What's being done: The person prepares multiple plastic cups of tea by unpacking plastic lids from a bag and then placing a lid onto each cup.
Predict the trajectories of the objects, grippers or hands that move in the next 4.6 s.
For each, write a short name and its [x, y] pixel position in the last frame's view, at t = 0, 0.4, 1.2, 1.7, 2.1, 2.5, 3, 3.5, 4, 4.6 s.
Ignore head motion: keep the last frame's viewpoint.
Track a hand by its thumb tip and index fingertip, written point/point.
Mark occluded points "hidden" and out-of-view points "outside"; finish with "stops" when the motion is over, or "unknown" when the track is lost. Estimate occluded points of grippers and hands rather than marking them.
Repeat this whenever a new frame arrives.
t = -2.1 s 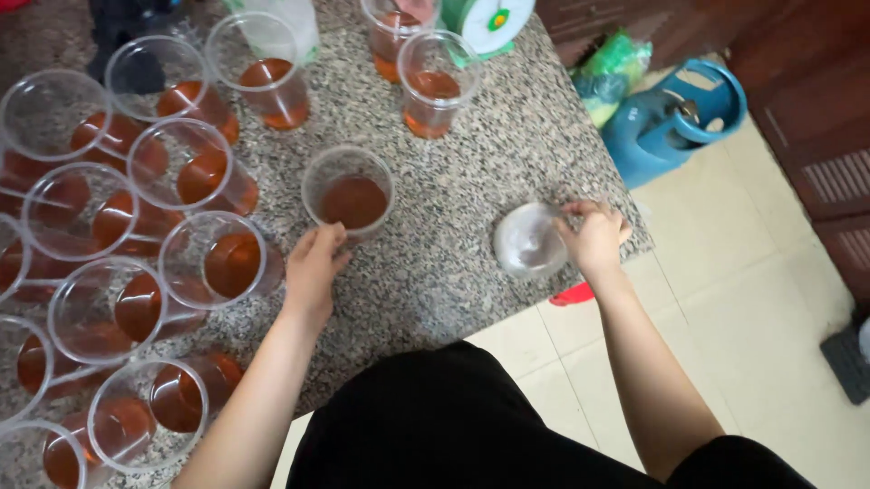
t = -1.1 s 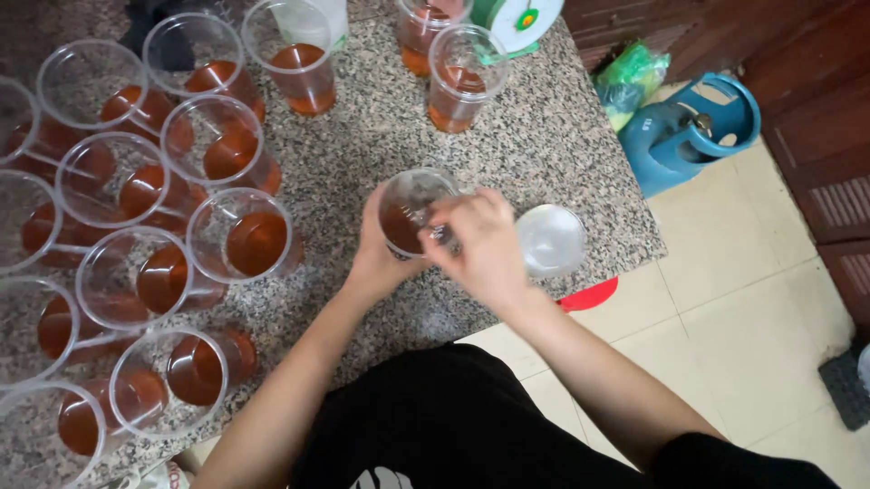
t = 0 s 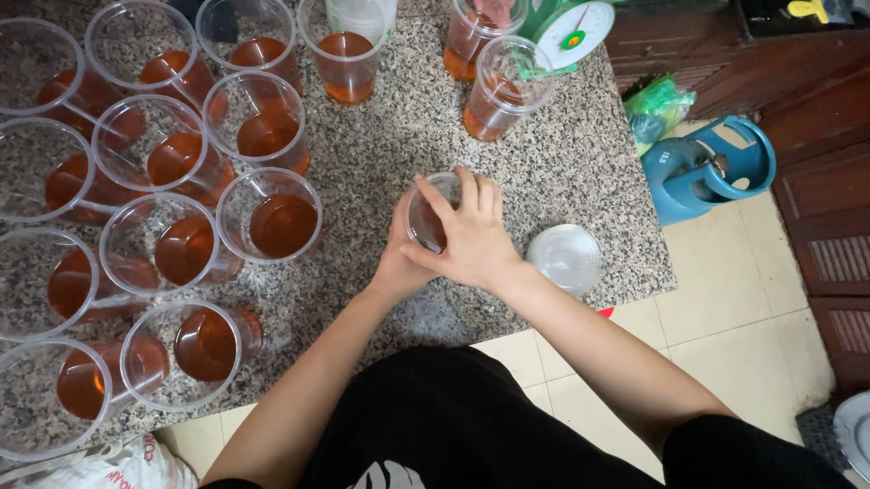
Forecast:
clear plastic cup of tea: [435, 215] [437, 211] [545, 135] [583, 135] stops
clear plastic cup of tea: [344, 48] [344, 48] [344, 48] [330, 21] [360, 33] [448, 129] [481, 194] [495, 218] stops
stack of clear plastic lids: [564, 259] [564, 259] [564, 259] [564, 259] [564, 259] [577, 230] [629, 212] [665, 229] stops
clear plastic lid: [442, 209] [444, 206] [556, 124] [593, 126] stops
clear plastic lid: hidden hidden hidden hidden hidden hidden hidden [646, 219] [586, 232] [474, 249]
left hand: [457, 260]/[413, 186] [465, 252]/[417, 181] [387, 116]/[377, 110] [327, 37]/[325, 60] [352, 52]/[341, 58] [416, 154]/[393, 158] [436, 216]/[432, 224] [423, 232]/[423, 215] [428, 217]/[412, 171] [428, 210]/[503, 210]
right hand: [402, 252]/[419, 175] [403, 236]/[414, 178] [487, 154]/[538, 100] [566, 134]/[576, 135] [595, 218]/[596, 216] [589, 219]/[589, 225] [649, 226]/[652, 231] [688, 223]/[681, 228] [637, 195]/[613, 209] [479, 212]/[493, 211]

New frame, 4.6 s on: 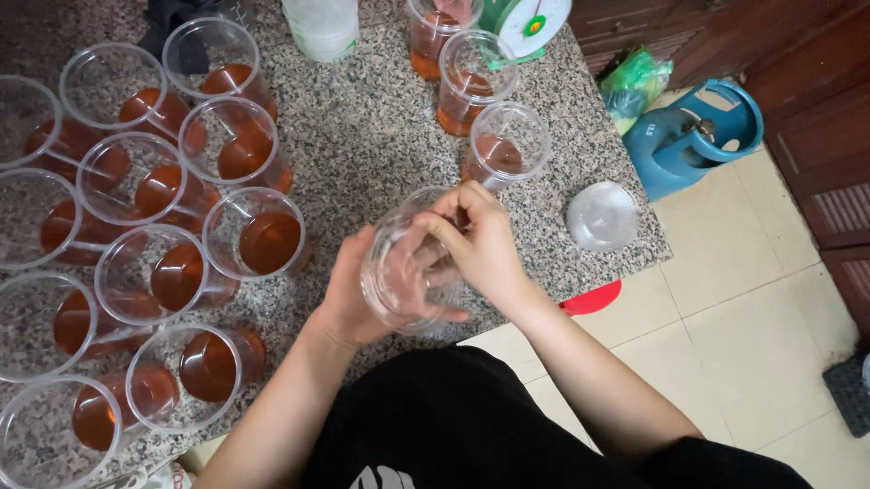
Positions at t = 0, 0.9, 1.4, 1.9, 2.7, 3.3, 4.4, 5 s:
clear plastic cup of tea: [435, 231] [435, 231] [435, 231] [435, 224] [441, 226] [515, 213] [514, 235] [514, 235]
clear plastic lid: [419, 255] [429, 250] [478, 193] [440, 218] [447, 222] [527, 207] [526, 235] [526, 235]
clear plastic lid: [408, 272] [416, 269] [361, 273] [370, 273] [382, 272] [389, 273] [367, 277] [382, 260]
left hand: [364, 225]/[443, 213] [378, 219]/[435, 208] [338, 230]/[375, 219] [337, 228]/[380, 227] [347, 233]/[392, 231] [356, 227]/[396, 231] [354, 272]/[346, 257] [321, 253]/[225, 244]
right hand: [417, 219]/[434, 215] [436, 209]/[435, 205] [478, 191]/[487, 176] [408, 253]/[427, 224] [419, 265]/[409, 202] [485, 230]/[524, 167] [375, 230]/[352, 237] [358, 240]/[375, 206]

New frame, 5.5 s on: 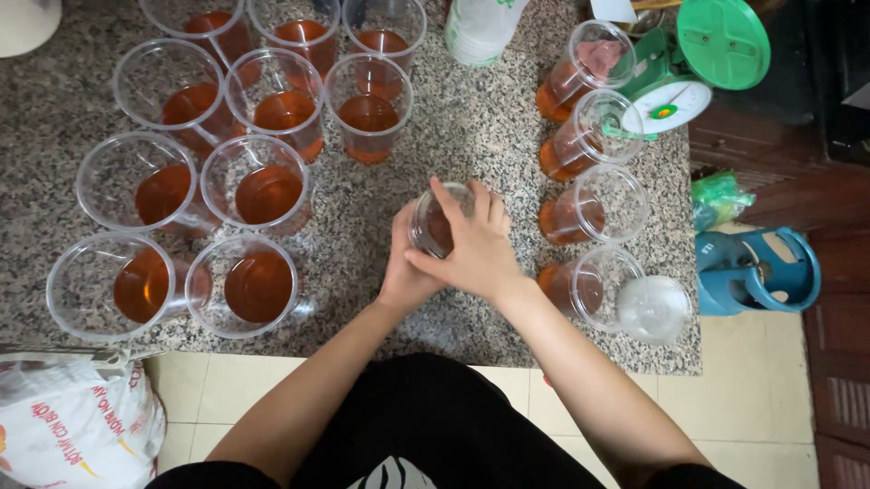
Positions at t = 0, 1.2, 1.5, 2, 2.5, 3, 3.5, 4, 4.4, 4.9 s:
clear plastic cup of tea: [439, 224] [538, 130] [597, 27] outside [701, 65] stops
stack of clear plastic lids: [654, 308] [654, 308] [654, 308] [654, 308] [690, 297] [693, 295] [699, 287] [689, 294] [687, 292] [761, 273]
clear plastic lid: [446, 219] [599, 104] outside outside [721, 48] stops
left hand: [466, 270]/[422, 204] [508, 185]/[448, 111] [516, 89]/[450, 27] [514, 70]/[452, 13] [486, 116]/[444, 72] [394, 189]/[354, 182] [457, 242]/[435, 219] [450, 238]/[432, 224] [463, 255]/[448, 241] [459, 253]/[446, 240]
right hand: [405, 260]/[433, 179] [597, 195]/[621, 160] [688, 259]/[699, 245] [665, 304]/[684, 305] [642, 285]/[699, 303] [649, 274]/[691, 290] [628, 280]/[695, 281] [630, 289]/[697, 296] [654, 285]/[698, 289] [722, 267]/[734, 262]

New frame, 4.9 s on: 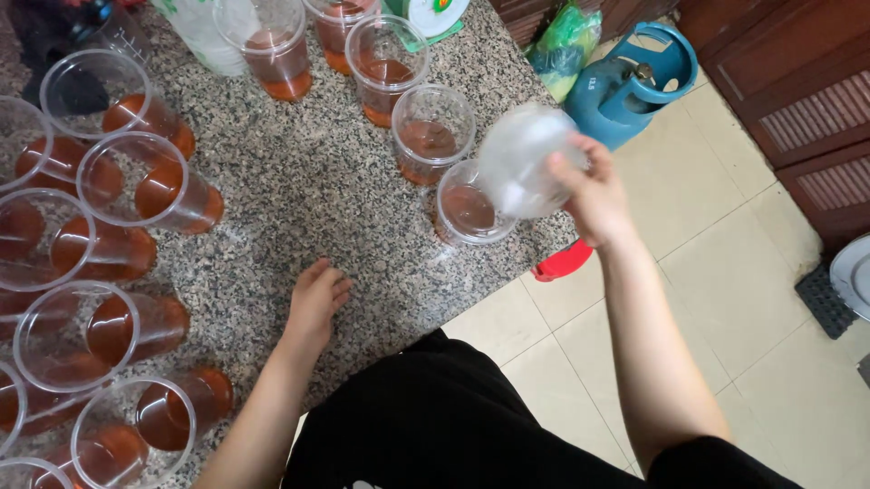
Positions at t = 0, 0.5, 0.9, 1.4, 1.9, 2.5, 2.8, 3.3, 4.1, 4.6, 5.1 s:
clear plastic cup of tea: [148, 183] [148, 183] [148, 183] [148, 183] [148, 183] [148, 183] [148, 183] [148, 183] [141, 197] [266, 230] [280, 221]
stack of clear plastic lids: [529, 160] [502, 197] [495, 213] stops
clear plastic lid: hidden [514, 154] [549, 157] [481, 191] [481, 197] [532, 142] [574, 104] [539, 136] [377, 233] [267, 221] [289, 212]
left hand: [337, 273]/[328, 264] [343, 273]/[335, 264] [361, 254]/[349, 237] [443, 204]/[446, 195] [449, 214]/[449, 209] [439, 191]/[437, 191] [459, 190]/[448, 177] [415, 183]/[407, 179] [213, 190]/[94, 204] [327, 231]/[236, 216] [340, 253]/[262, 220]
right hand: [556, 149]/[573, 134] [530, 150]/[531, 163] [583, 142]/[561, 156] [499, 157]/[520, 159] [503, 146]/[512, 159] [579, 122]/[566, 119] [585, 134]/[588, 121] [587, 119]/[563, 148] [395, 187]/[389, 178] [286, 215]/[293, 208] [265, 264]/[267, 191]

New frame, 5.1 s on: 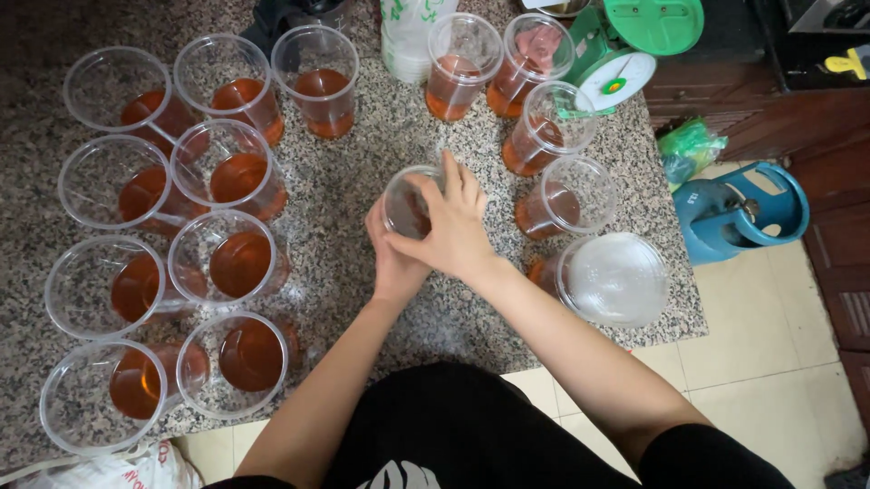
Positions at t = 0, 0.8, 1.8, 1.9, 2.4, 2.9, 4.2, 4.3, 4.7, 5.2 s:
clear plastic cup of tea: [415, 206] [415, 199] [439, 193] [449, 176] [462, 119] [498, 117] stops
clear plastic cup of tea: [319, 80] [319, 80] [319, 80] [319, 80] [319, 80] [306, 53] [414, 252] [416, 256] [417, 255] [433, 244]
clear plastic lid: [420, 201] [421, 194] [441, 189] [448, 169] [464, 111] [503, 106] stops
clear plastic lid: hidden hidden hidden hidden hidden [623, 251] [415, 252] [416, 255] [419, 254] [436, 244]
left hand: [442, 253]/[385, 200] [400, 288]/[345, 241] [468, 231]/[400, 175] [475, 212]/[410, 156] [490, 156]/[419, 108] [304, 76]/[312, 91] [395, 292]/[399, 279] [407, 296]/[394, 268] [445, 262]/[397, 223] [468, 270]/[407, 218]
right hand: [384, 240]/[408, 177] [394, 230]/[389, 177] [419, 229]/[437, 173] [467, 227]/[484, 172] [635, 224]/[653, 202] [622, 220]/[640, 223] [409, 278]/[430, 258] [404, 288]/[428, 256] [398, 268]/[402, 216] [405, 265]/[411, 211]

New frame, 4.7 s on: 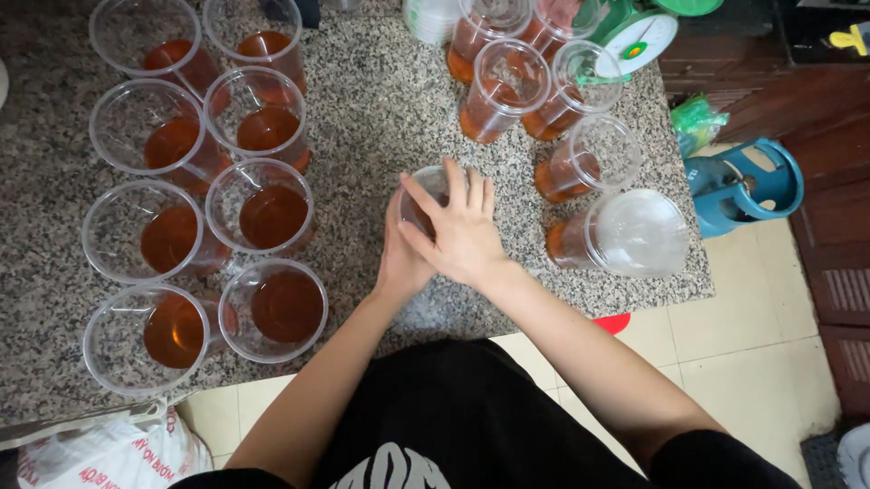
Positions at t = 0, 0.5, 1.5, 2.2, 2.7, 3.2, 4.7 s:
clear plastic cup of tea: [428, 206] [439, 199] [527, 144] [523, 152] stops
clear plastic cup of tea: [279, 310] [279, 310] [279, 310] [279, 310] [279, 310] [279, 310] [352, 303]
clear plastic lid: [434, 202] [443, 194] [528, 137] [534, 143] stops
clear plastic lid: hidden hidden hidden [629, 224] [665, 194] [550, 226] [386, 265]
left hand: [447, 223]/[398, 183] [466, 236]/[407, 180] [550, 172]/[481, 122] [451, 240]/[414, 210] [440, 277]/[420, 252] [367, 316]/[296, 334] [422, 306]/[356, 241]
right hand: [398, 228]/[404, 175] [406, 226]/[413, 171] [671, 215]/[688, 211] [675, 205]/[675, 219] [718, 185]/[706, 192] [582, 199]/[576, 192] [362, 305]/[367, 233]

